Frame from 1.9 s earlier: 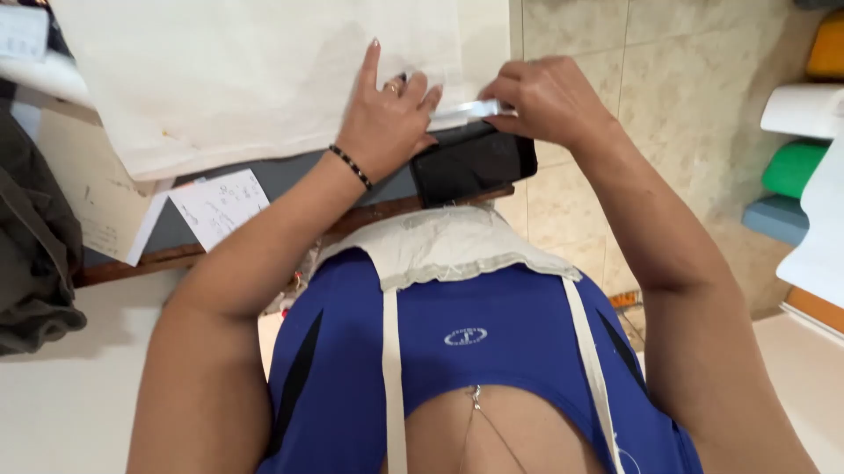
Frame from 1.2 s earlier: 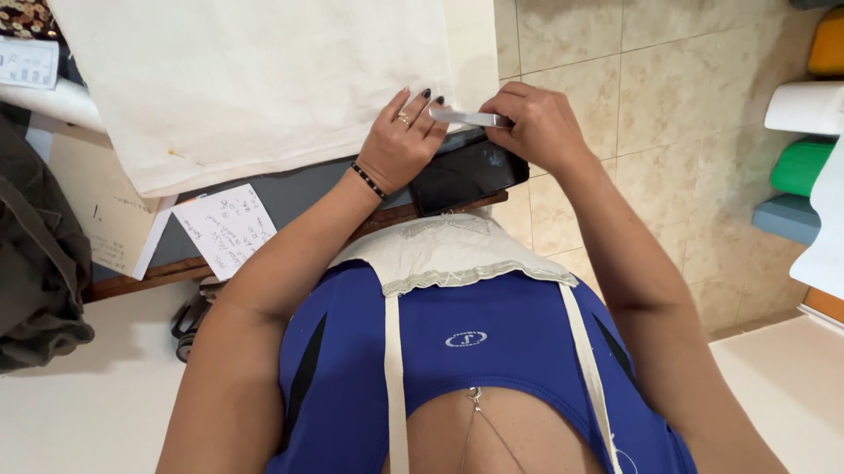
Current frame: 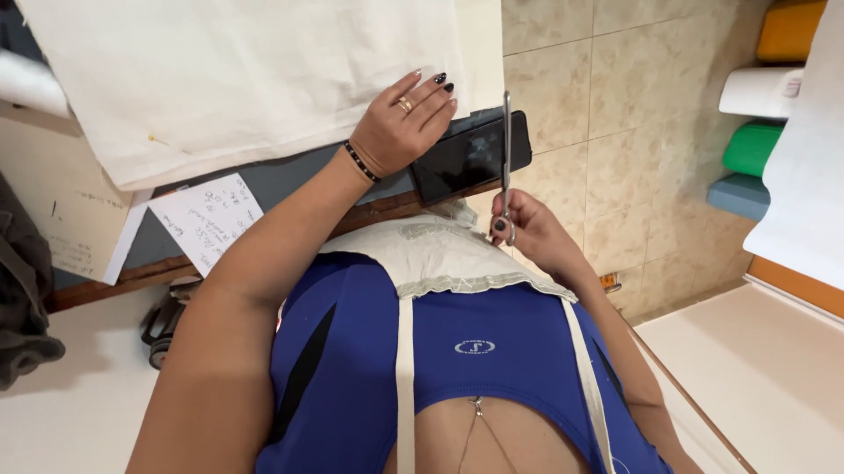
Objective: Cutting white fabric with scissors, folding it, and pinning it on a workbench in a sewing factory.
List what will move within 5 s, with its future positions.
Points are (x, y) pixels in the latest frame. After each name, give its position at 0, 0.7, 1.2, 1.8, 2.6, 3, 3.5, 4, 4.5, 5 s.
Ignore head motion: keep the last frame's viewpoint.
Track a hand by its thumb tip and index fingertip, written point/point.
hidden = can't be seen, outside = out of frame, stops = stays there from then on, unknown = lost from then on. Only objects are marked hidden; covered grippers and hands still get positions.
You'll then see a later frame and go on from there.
metal scissors: (508, 174) (479, 162) (476, 154) (478, 149) (477, 149) (477, 139) (474, 119) (475, 119) (473, 89) (469, 88)
left hand: (453, 107)/(454, 107) (452, 105)/(454, 104) (452, 104)/(459, 97) (452, 106)/(461, 92) (449, 104)/(458, 92) (450, 104)/(457, 94) (449, 105)/(459, 91) (449, 105)/(459, 91) (450, 107)/(462, 91) (465, 135)/(464, 90)
right hand: (491, 221)/(498, 219) (467, 200)/(475, 206) (466, 191)/(466, 199) (466, 189)/(471, 194) (463, 188)/(471, 197) (468, 178)/(470, 187) (464, 152)/(464, 166) (462, 157)/(467, 169) (460, 125)/(465, 143) (455, 124)/(465, 142)

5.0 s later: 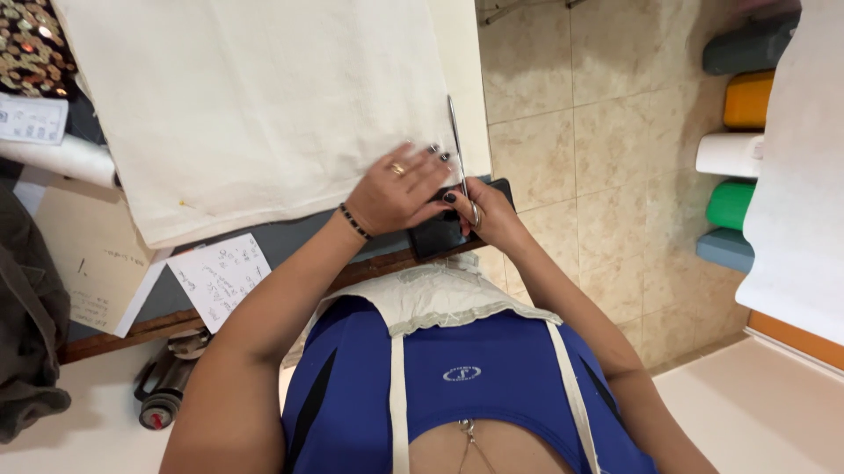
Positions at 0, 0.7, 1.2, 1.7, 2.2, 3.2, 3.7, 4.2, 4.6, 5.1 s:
metal scissors: (459, 163) (457, 141) (458, 141) (456, 119) (452, 90) (448, 70) (443, 44) (438, 15) (437, 17) outside
left hand: (455, 204)/(454, 168) (382, 128)/(356, 64) stops
right hand: (448, 194)/(457, 209) (445, 169)/(457, 188) (446, 174)/(458, 189) (444, 152)/(455, 167) (440, 120)/(448, 143) (432, 104)/(446, 125) (431, 74)/(442, 104) (427, 41)/(439, 78) (423, 48)/(438, 77) (416, 24)/(434, 55)

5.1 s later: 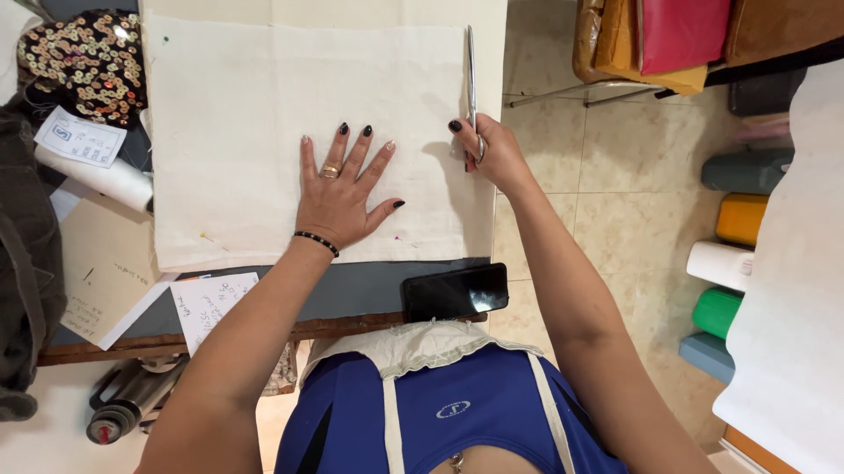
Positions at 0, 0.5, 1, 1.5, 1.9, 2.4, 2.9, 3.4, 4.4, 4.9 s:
metal scissors: (472, 97) (471, 92) (505, 93) (522, 68) (516, 47) (518, 30) (509, 29) (507, 29) stops
left hand: (400, 199)/(394, 144) (402, 202)/(396, 148) (410, 202)/(393, 145) (401, 207)/(391, 147) (433, 131)/(404, 137) (472, 39)/(457, 32) (471, 36)/(471, 40) (469, 37)/(469, 42) (471, 35)/(467, 32) (469, 37)/(465, 34)
right hand: (453, 121)/(463, 147) (453, 107)/(466, 138) (500, 107)/(513, 133) (532, 96)/(557, 94) (543, 73)/(554, 68) (555, 44)/(558, 42) (545, 45)/(548, 47) (544, 47)/(547, 46) (539, 47)/(544, 45) (537, 51)/(544, 40)

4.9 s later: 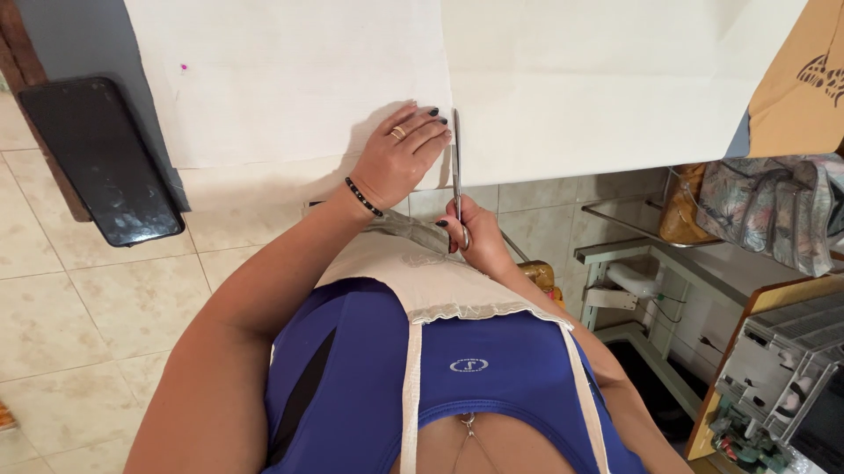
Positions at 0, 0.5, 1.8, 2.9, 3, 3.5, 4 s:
metal scissors: (458, 179) (458, 153) (457, 120) (457, 72) (458, 61) (458, 44) (457, 17)
left hand: (445, 135)/(447, 131) (446, 137)/(449, 131) (414, 134)/(418, 123) stops
right hand: (440, 218)/(449, 224) (443, 192)/(448, 202) (440, 157)/(449, 171) (435, 110)/(446, 127) (437, 97)/(447, 115) (439, 81)/(451, 101) (435, 56)/(449, 82)

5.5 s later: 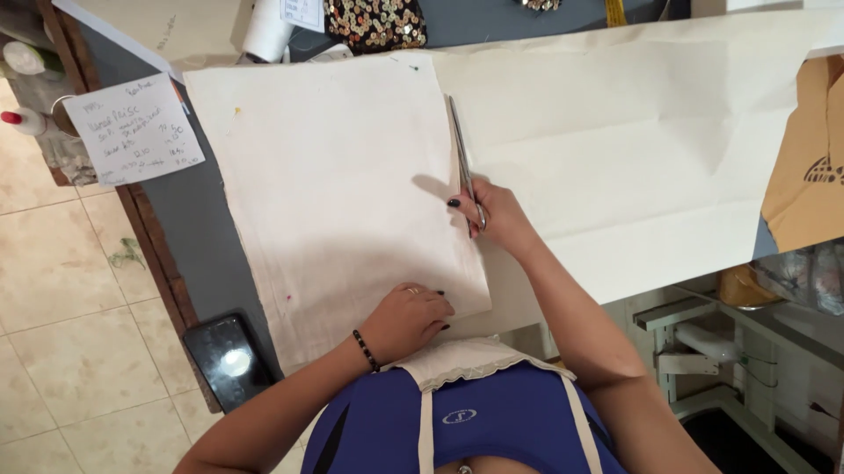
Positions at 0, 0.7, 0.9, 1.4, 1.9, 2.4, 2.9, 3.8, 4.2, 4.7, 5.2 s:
metal scissors: (463, 163) (462, 136) (461, 126) (465, 125) (466, 116) (466, 105) (463, 92) (584, 153) (598, 192) stops
pinned white fabric piece: (343, 200) (343, 200) (354, 212) (352, 213) (354, 207) (353, 207) (354, 207) (343, 190) (343, 190) (382, 288) (390, 284)
left hand: (445, 321)/(447, 312) (429, 162)/(432, 170) (428, 62)/(441, 50) (426, 42)/(432, 59) (434, 27)/(436, 41) (437, 25)/(434, 42) (440, 27)/(435, 41) (411, 325)/(404, 284) (431, 345)/(435, 330) (426, 358)/(426, 342) (366, 353)/(331, 346)
right hand: (450, 198)/(464, 208) (449, 175)/(461, 186) (453, 169)/(468, 179) (455, 170)/(470, 180) (460, 163)/(466, 172) (457, 151)/(464, 161) (454, 137)/(462, 148) (600, 193)/(608, 163) (511, 298)/(503, 278) (486, 289)/(494, 293) (498, 291)/(508, 297)

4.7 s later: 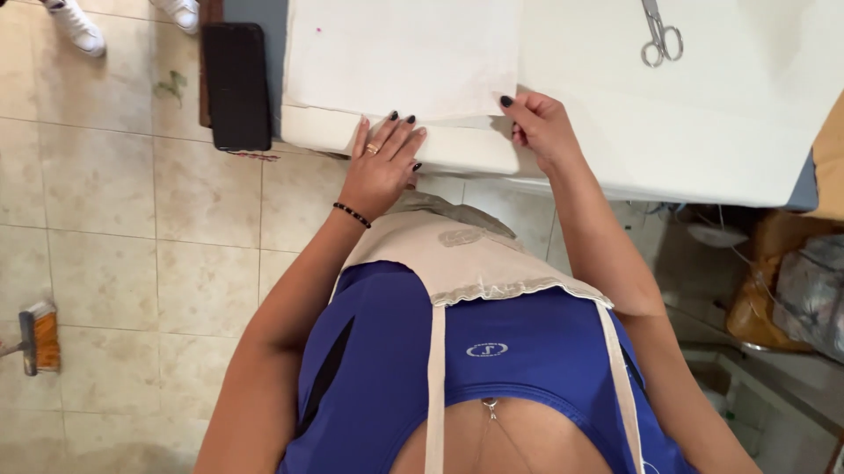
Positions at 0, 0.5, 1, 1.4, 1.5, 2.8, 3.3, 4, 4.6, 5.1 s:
pinned white fabric piece: (402, 55) (414, 23) (407, 23) outside outside (472, 67) (481, 63) (475, 21) (479, 3) (483, 5)
left hand: (418, 159)/(425, 132) (362, 125)/(332, 101) (309, 78)/(313, 101) (308, 9)/(301, 8) outside (373, 102)/(367, 107) (379, 105)/(382, 101) (392, 78)/(394, 63) (388, 80)/(389, 63) outside
right hand: (502, 99)/(509, 110) (518, 70)/(525, 83) (512, 88)/(513, 98) outside outside (557, 149)/(561, 156) (564, 165)/(574, 164) (538, 101)/(541, 83) (406, 61)/(408, 55) outside

